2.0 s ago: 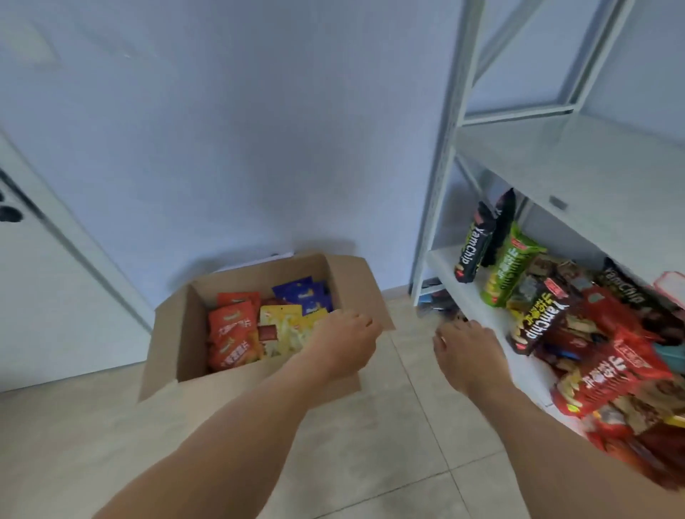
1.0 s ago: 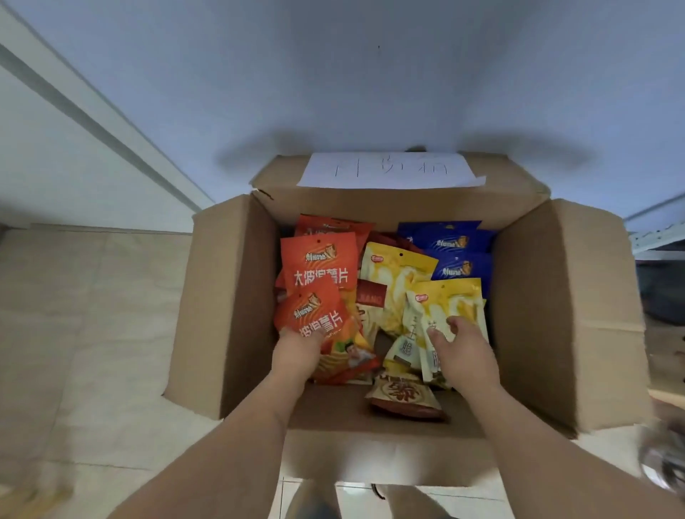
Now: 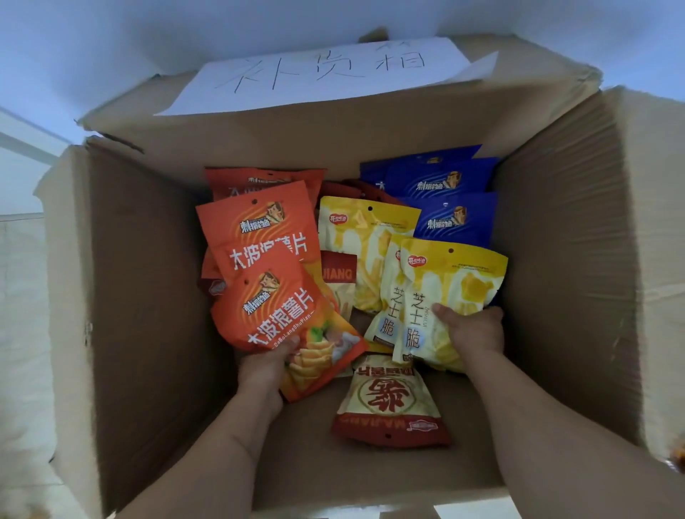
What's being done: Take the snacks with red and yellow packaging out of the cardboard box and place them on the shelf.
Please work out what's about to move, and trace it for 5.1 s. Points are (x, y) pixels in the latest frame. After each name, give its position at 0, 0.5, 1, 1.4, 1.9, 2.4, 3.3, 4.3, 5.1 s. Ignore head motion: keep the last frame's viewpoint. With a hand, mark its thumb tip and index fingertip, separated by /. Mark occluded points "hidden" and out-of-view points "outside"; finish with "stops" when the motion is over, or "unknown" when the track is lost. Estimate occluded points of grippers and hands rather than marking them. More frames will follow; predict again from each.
orange wavy potato chip bag: (287, 323) (323, 320) outside hidden hidden hidden hidden hidden hidden
yellow cheese crisp bag: (446, 303) (470, 303) outside hidden hidden hidden hidden hidden hidden
left hand: (301, 335)/(285, 341) (322, 336)/(312, 317) outside/(415, 467) unknown
right hand: (435, 304)/(476, 312) (461, 308)/(471, 295) outside unknown

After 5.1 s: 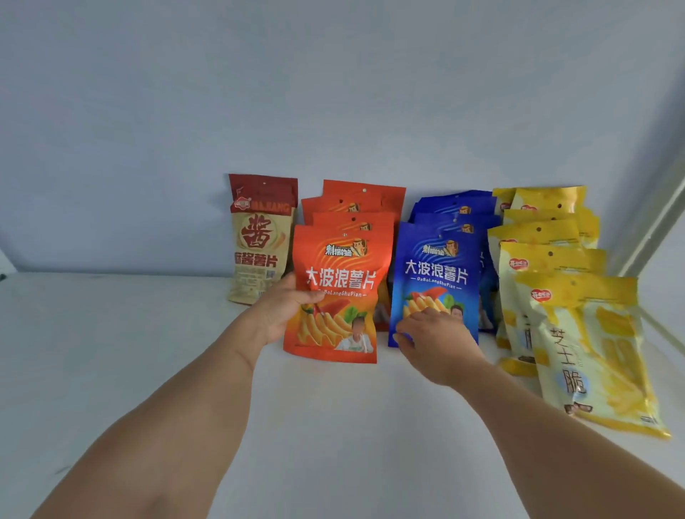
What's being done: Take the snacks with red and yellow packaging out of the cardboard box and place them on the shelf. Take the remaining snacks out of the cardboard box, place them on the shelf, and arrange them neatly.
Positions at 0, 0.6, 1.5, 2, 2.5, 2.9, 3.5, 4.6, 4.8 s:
orange wavy potato chip bag: (337, 289) (348, 278) (356, 292) stops
left hand: (328, 295)/(324, 271) (339, 275)/(328, 267) (233, 400)/(235, 390) outside unknown
right hand: (399, 332)/(405, 338) (381, 318)/(388, 323) (298, 392)/(307, 391) outside unknown

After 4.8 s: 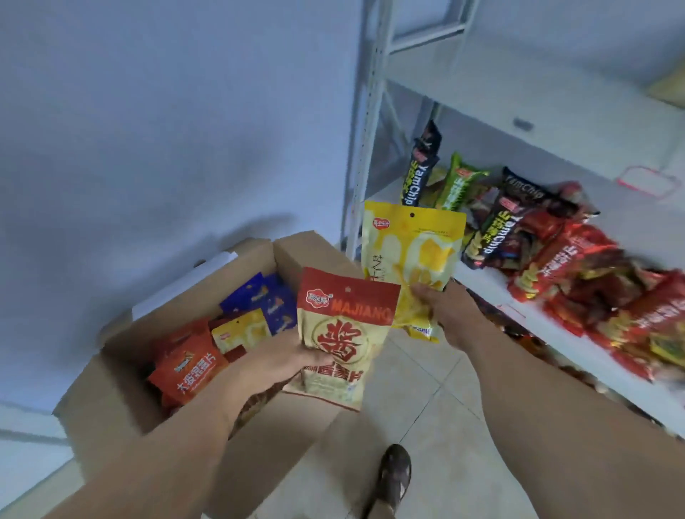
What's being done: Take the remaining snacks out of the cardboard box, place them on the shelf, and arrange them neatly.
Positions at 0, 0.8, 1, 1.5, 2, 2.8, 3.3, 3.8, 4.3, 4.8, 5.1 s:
beige and red Majiang chip bag: (340, 338) outside outside outside outside outside outside outside (680, 92) stops
yellow cheese crisp bag: (410, 265) outside outside outside outside outside outside outside stops
left hand: (335, 359)/(342, 341) outside outside outside outside outside outside outside outside outside outside
right hand: (410, 285)/(413, 277) outside outside outside outside outside outside outside outside outside outside

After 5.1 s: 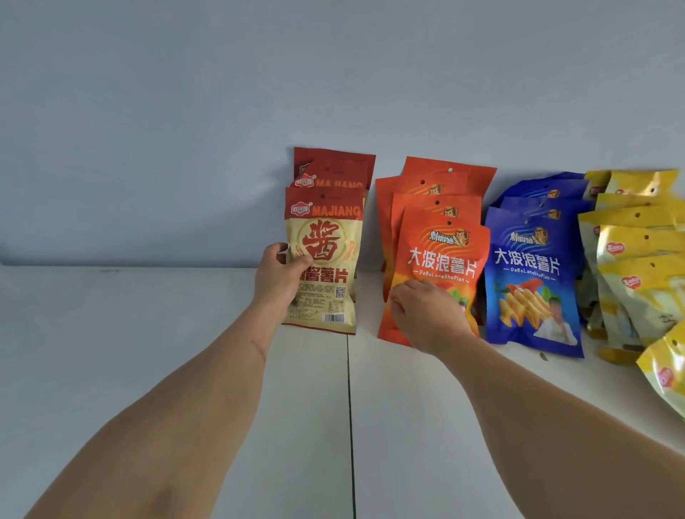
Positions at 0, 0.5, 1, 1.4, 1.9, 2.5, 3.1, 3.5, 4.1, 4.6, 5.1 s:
left hand: (309, 253)/(292, 247) (247, 389)/(247, 372) outside unknown
right hand: (388, 305)/(393, 303) (326, 372)/(326, 366) outside unknown

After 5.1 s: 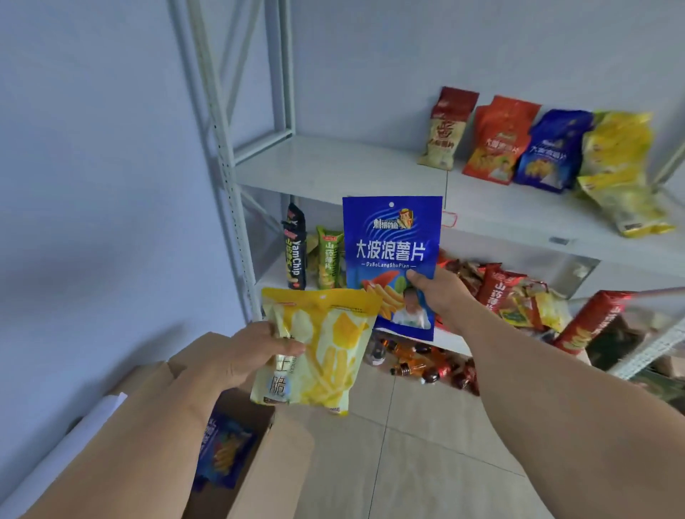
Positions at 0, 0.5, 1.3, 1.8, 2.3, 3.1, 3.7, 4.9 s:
yellow cheese crisp bag: (315, 349) (431, 291) (498, 198) (505, 180) (502, 179) (505, 180) (584, 210) (600, 205)
blue wavy potato chip bag: (392, 265) (510, 224) (569, 157) (560, 161) (555, 167) stops
left hand: (313, 352)/(311, 339) (443, 287)/(436, 278) (511, 181)/(505, 185) (529, 160)/(516, 168) (523, 160)/(517, 162) (513, 160)/(516, 156) (602, 185)/(595, 183) (615, 178)/(608, 179)
right hand: (407, 272)/(404, 282) (520, 230)/(516, 242) (576, 165)/(574, 172) (567, 165)/(565, 172) (559, 171)/(564, 177) (570, 157)/(577, 159) (675, 170)/(667, 177) (648, 198)/(664, 204)

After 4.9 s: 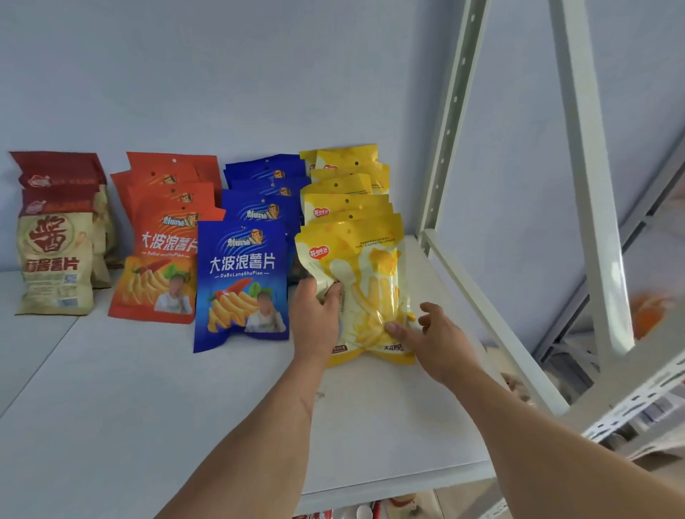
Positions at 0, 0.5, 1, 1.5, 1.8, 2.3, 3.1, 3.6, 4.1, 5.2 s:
yellow cheese crisp bag: (356, 296) (353, 299) (351, 319) (351, 319) (351, 319) hidden hidden hidden hidden hidden
left hand: (336, 282)/(329, 283) (331, 290)/(317, 281) (294, 351)/(284, 340) outside outside unknown
right hand: (386, 320)/(422, 301) (387, 327)/(420, 309) (406, 366)/(420, 343) outside outside unknown

